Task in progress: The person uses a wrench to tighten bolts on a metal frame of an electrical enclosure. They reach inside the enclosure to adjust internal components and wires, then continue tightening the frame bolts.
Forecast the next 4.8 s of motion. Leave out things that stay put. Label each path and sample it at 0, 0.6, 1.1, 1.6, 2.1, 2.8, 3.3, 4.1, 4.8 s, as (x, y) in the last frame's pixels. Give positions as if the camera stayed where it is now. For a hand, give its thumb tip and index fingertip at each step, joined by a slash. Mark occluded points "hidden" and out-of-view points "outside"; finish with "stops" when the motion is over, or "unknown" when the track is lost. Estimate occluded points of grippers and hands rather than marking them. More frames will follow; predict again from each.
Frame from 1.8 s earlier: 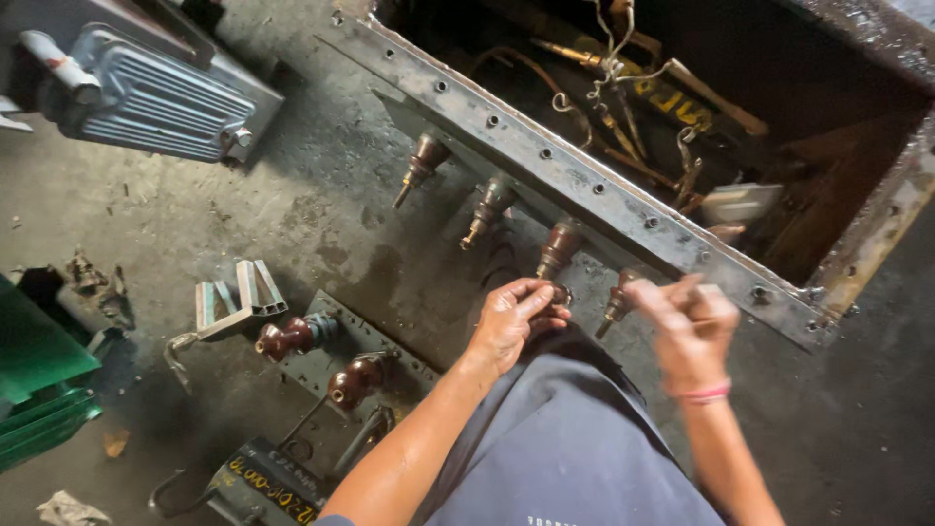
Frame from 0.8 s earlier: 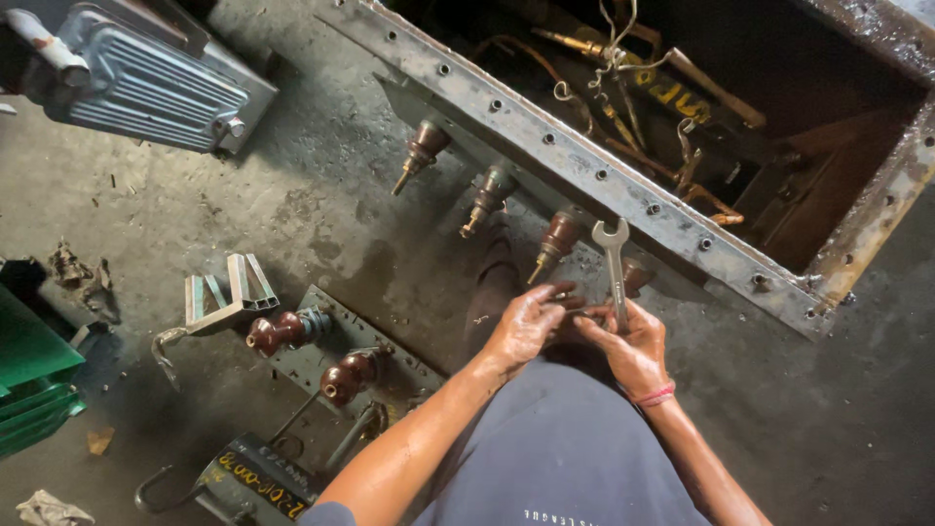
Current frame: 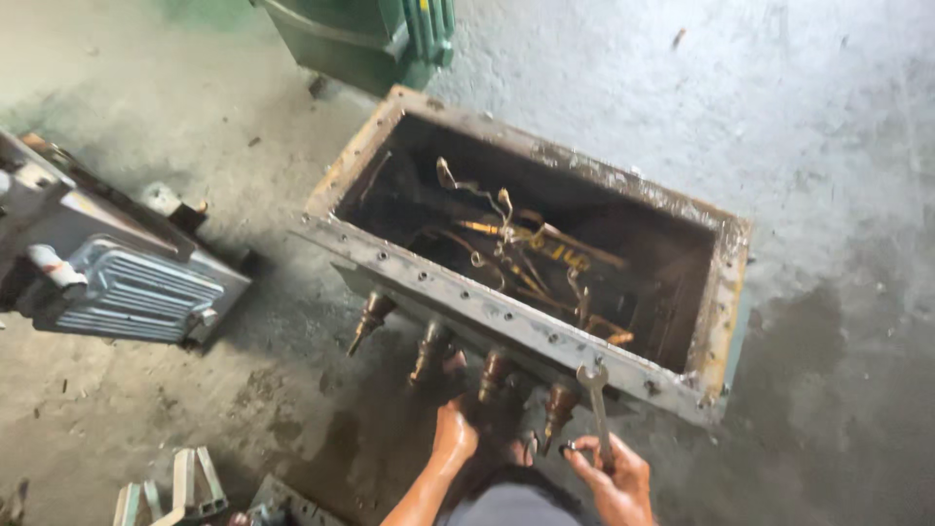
steel open-end wrench: (600, 421) (594, 415) (597, 414) (598, 420) (597, 428) (593, 428) (594, 430) (571, 426) (566, 415)
small dark metal nut: (565, 449) (561, 442) (563, 443) (563, 447) (563, 458) (558, 461) (559, 461) (547, 461) (533, 450)
left hand: (482, 415)/(480, 401) (467, 408)/(464, 393) (476, 411)/(475, 393) (468, 405)/(469, 389) (468, 413)/(471, 403) (469, 419)/(469, 403) (474, 415)/(475, 403) (541, 455)/(546, 458) (523, 424)/(536, 428)
right hand: (574, 455)/(578, 449) (567, 449)/(576, 445) (572, 450)/(579, 445) (573, 455)/(579, 452) (569, 465)/(578, 459) (567, 465)/(575, 461) (566, 467)/(574, 462) (552, 470)/(560, 463) (540, 458)/(544, 446)

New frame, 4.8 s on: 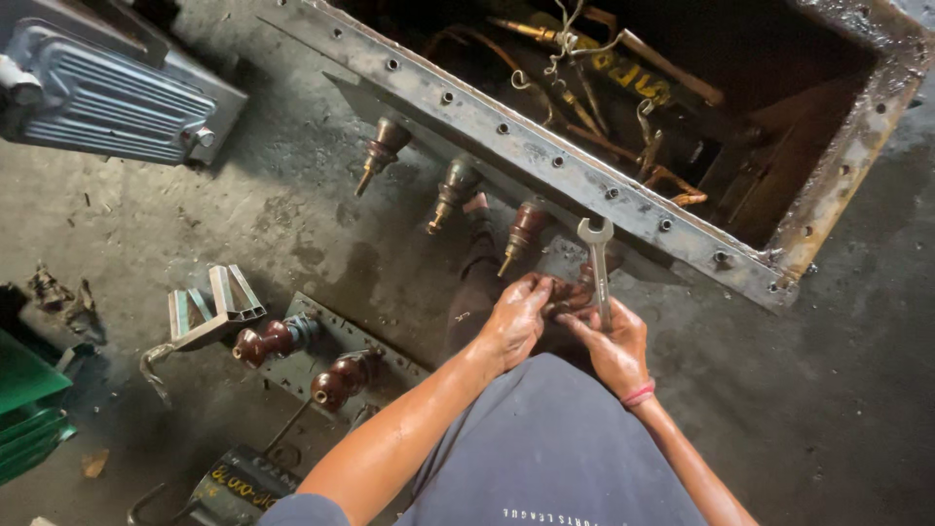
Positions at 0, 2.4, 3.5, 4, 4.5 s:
steel open-end wrench: (600, 278) hidden (535, 262) (516, 250) (585, 254)
small dark metal nut: (557, 308) hidden (516, 290) (512, 270) hidden
left hand: (549, 280)/(563, 286) (520, 251)/(517, 241) (503, 282)/(513, 284) (506, 270)/(509, 264) (502, 278)/(503, 266)

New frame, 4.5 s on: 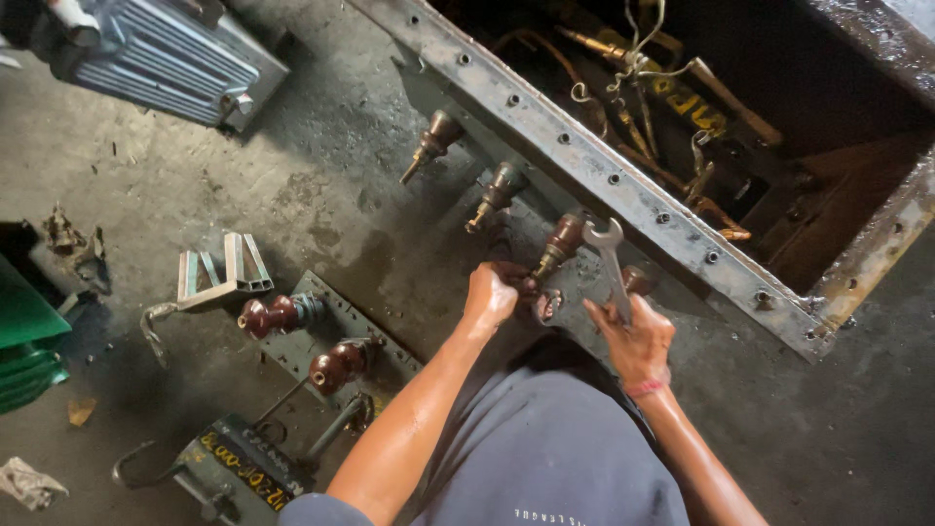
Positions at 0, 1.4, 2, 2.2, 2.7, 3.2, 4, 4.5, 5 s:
steel open-end wrench: (615, 275) (658, 322) (661, 330) (659, 330) (659, 327) (671, 330) (793, 258) hidden hidden
left hand: (525, 287)/(526, 274) (512, 279)/(507, 236) (520, 271)/(517, 251) (519, 270)/(521, 252) (528, 278)/(519, 255) (515, 280)/(518, 248) (443, 202)/(430, 189) (483, 38)/(497, 28) (476, 124)/(498, 130)
right hand: (590, 304)/(616, 317) (621, 344)/(644, 368) (624, 350)/(646, 376) (623, 349)/(645, 375) (623, 347)/(646, 373) (634, 351)/(656, 373) (729, 270)/(726, 302) (743, 384)/(723, 398) (756, 406)/(723, 415)

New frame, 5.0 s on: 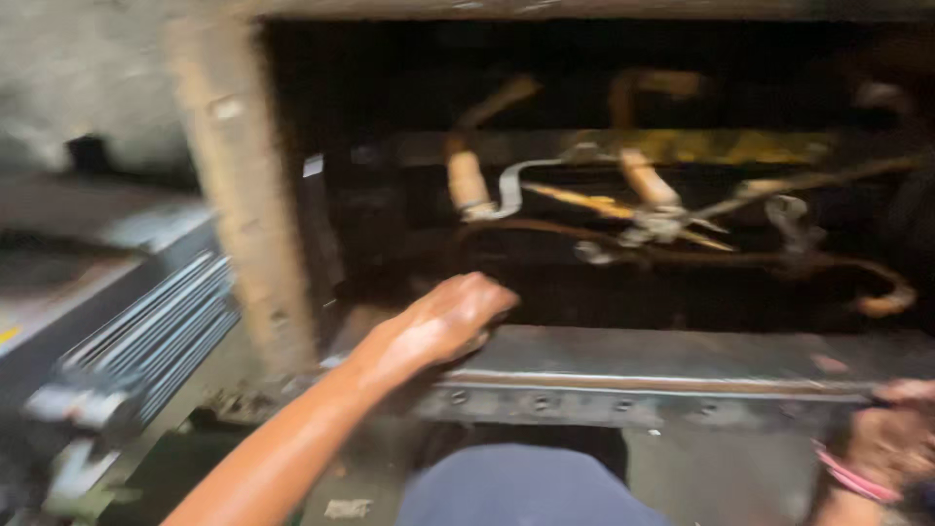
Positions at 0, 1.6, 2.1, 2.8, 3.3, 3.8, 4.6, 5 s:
steel open-end wrench: hidden outside (933, 371) (784, 360) (601, 347) (543, 339) (515, 324) (515, 321)
left hand: (487, 320)/(511, 303) (781, 303)/(769, 322) (426, 315)/(458, 281) (503, 311)/(496, 323) (459, 315)/(461, 315) (488, 316)/(478, 320) (524, 313)/(520, 312) (529, 294)/(539, 299)
right hand: outside/(919, 416) outside/(877, 425) unknown

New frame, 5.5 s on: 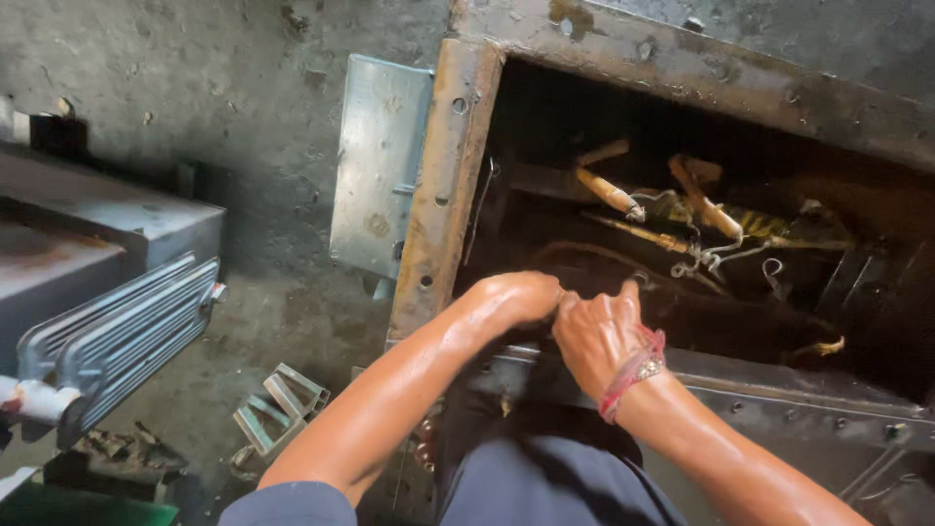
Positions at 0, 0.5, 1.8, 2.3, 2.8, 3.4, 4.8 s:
steel open-end wrench: (565, 333) (565, 329) hidden hidden (589, 307) (636, 328) (574, 348)
left hand: (560, 312)/(554, 318) (552, 314)/(546, 318) (543, 307)/(529, 311) (546, 305)/(542, 310) (545, 298)/(558, 294) (532, 284)/(542, 267) (543, 337)/(540, 343)
right hand: (582, 331)/(584, 317) (587, 337)/(581, 315) (574, 337)/(573, 339) (554, 328)/(562, 322) (595, 310)/(621, 320) (655, 351)/(671, 347) (585, 360)/(602, 359)

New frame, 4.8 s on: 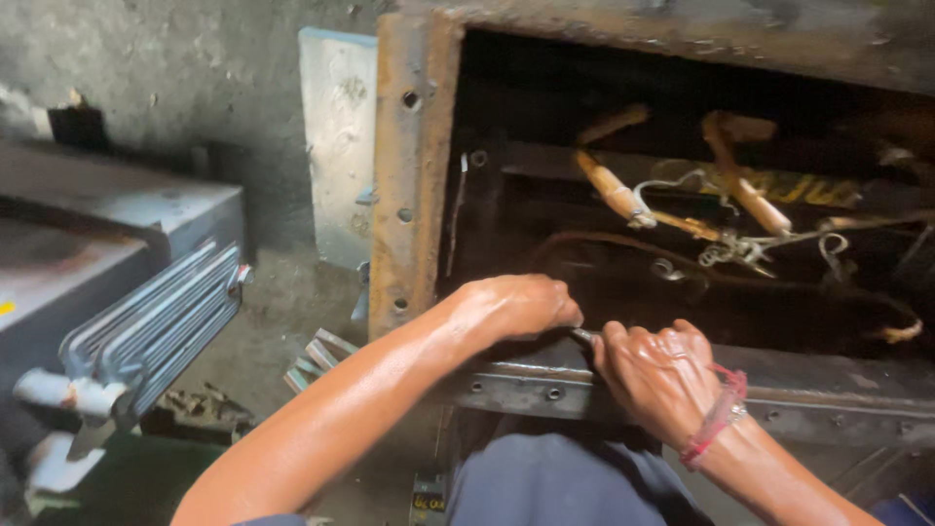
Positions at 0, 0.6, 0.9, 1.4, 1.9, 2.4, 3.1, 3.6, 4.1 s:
steel open-end wrench: (590, 338) (582, 310) (606, 325) (673, 307) (716, 290) (714, 286) (726, 278) (728, 251) (720, 214)
left hand: (557, 322)/(556, 327) (563, 300)/(559, 314) (552, 307)/(541, 311) (535, 293)/(529, 294) (537, 269)/(533, 271) (544, 249)/(538, 253) (556, 251)/(545, 254) (490, 389)/(489, 367) (500, 350)/(498, 328)
right hand: (602, 351)/(621, 350) (588, 309)/(600, 301) (627, 320)/(629, 303) (683, 322)/(725, 341) (730, 316)/(736, 328) (732, 307)/(750, 339) (741, 296)/(761, 329) (746, 276)/(754, 301) (739, 236)/(756, 256)

